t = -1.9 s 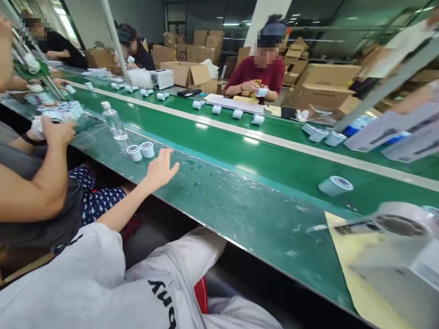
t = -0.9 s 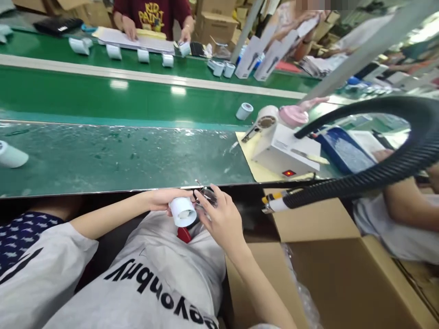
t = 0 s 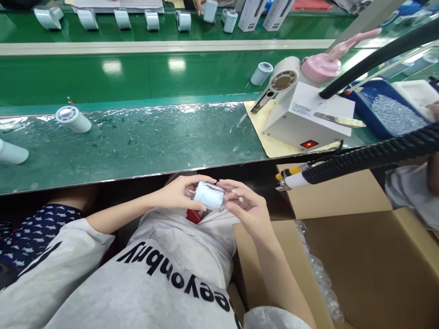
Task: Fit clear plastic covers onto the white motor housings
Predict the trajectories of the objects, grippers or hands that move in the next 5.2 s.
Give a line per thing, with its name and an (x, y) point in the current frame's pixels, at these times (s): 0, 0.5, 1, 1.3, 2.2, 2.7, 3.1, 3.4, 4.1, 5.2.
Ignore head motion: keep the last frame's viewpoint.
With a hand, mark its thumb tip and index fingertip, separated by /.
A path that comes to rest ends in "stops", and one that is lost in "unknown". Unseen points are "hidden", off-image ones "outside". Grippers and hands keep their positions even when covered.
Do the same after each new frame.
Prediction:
white motor housing: (209, 196) (215, 197) (268, 193) (267, 195) (249, 209) (190, 181) (212, 191) (222, 212) (226, 206) (227, 218)
clear plastic cover: (223, 196) (229, 202) (275, 205) (272, 206) hidden hidden hidden hidden hidden hidden
clear plastic cover: hidden hidden hidden hidden hidden hidden (362, 262) (247, 207) (236, 210) (236, 221)
left hand: (206, 212)/(217, 184) (210, 217)/(224, 181) (262, 203)/(268, 185) (256, 201)/(259, 184) (239, 193)/(250, 202) (183, 172)/(191, 174) (208, 179)/(215, 185) (235, 202)/(230, 206) (222, 221)/(232, 197) (217, 235)/(239, 206)
right hand: (219, 202)/(221, 201) (220, 217)/(226, 198) (261, 207)/(269, 199) (257, 207)/(264, 197) outside unknown

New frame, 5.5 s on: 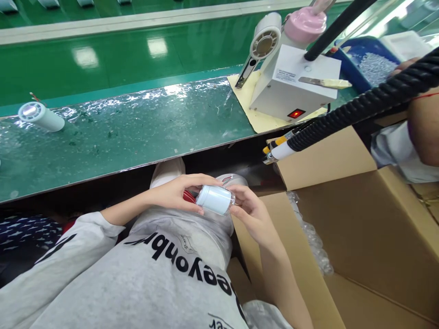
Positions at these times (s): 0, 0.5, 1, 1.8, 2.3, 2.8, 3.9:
white motor housing: (214, 199) (213, 200) (214, 202) (205, 183) (214, 187) (197, 181) (212, 188)
clear plastic cover: (225, 201) (224, 203) (226, 204) outside hidden hidden hidden
left hand: (207, 217)/(226, 186) (206, 217)/(226, 188) (203, 218)/(226, 189) (212, 174)/(213, 178) (221, 176)/(223, 185) (202, 176)/(203, 172) (216, 205)/(220, 181)
right hand: (226, 204)/(225, 191) (230, 194)/(222, 192) (234, 202)/(227, 195) outside (344, 255)/(333, 255) (283, 206)/(284, 210) (225, 188)/(224, 199)

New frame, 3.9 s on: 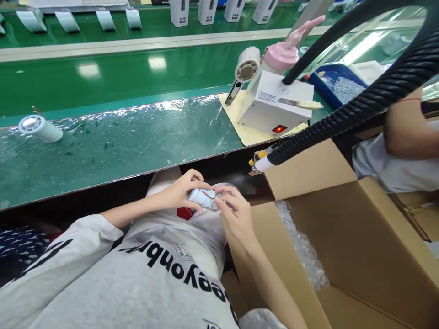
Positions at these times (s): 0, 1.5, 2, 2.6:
white motor housing: (202, 198) (204, 208) stops
clear plastic cover: (216, 200) (215, 210) (214, 214) (213, 214)
left hand: (206, 214)/(211, 191) (195, 227)/(216, 196) (195, 229)/(217, 199) (197, 225)/(215, 199)
right hand: (214, 198)/(214, 208) (216, 211)/(214, 199) (221, 201)/(212, 205) (220, 196)/(203, 218)

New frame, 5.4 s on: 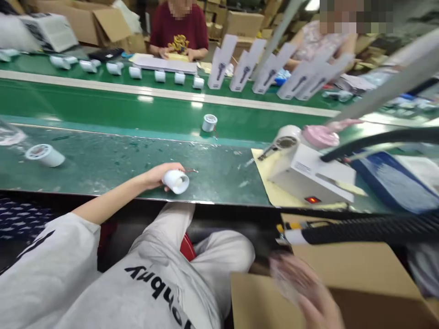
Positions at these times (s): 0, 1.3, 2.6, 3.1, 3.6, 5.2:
white motor housing: (176, 181) (223, 240) (219, 251) (221, 253) (224, 248) (216, 123)
clear plastic cover: (288, 277) (233, 248) (227, 258) (227, 259) (225, 250) (216, 125)
left hand: (182, 166)/(183, 176) (213, 257)/(231, 228) (205, 267)/(234, 244) (208, 269)/(235, 247) (215, 263)/(234, 233) (163, 141)/(155, 125)
right hand: (274, 267)/(269, 247) (220, 259)/(227, 243) (236, 249)/(227, 246) (242, 240)/(214, 252) (222, 267)/(228, 250) unknown

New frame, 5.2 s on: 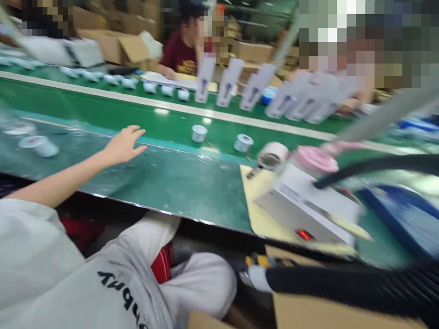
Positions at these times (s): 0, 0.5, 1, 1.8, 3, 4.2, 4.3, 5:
white motor housing: (39, 145) (21, 144) (111, 178) (170, 254) (166, 262) (165, 270) (167, 270) (168, 272)
clear plastic cover: hidden hidden (153, 261) (181, 265) (177, 274) (172, 280) (173, 277) (170, 274)
left hand: (145, 146)/(142, 130) (59, 141)/(34, 142) (149, 172)/(155, 187) (161, 273)/(190, 251) (146, 284)/(186, 257) (146, 285)/(182, 266) (149, 283)/(183, 264) (145, 286)/(187, 255)

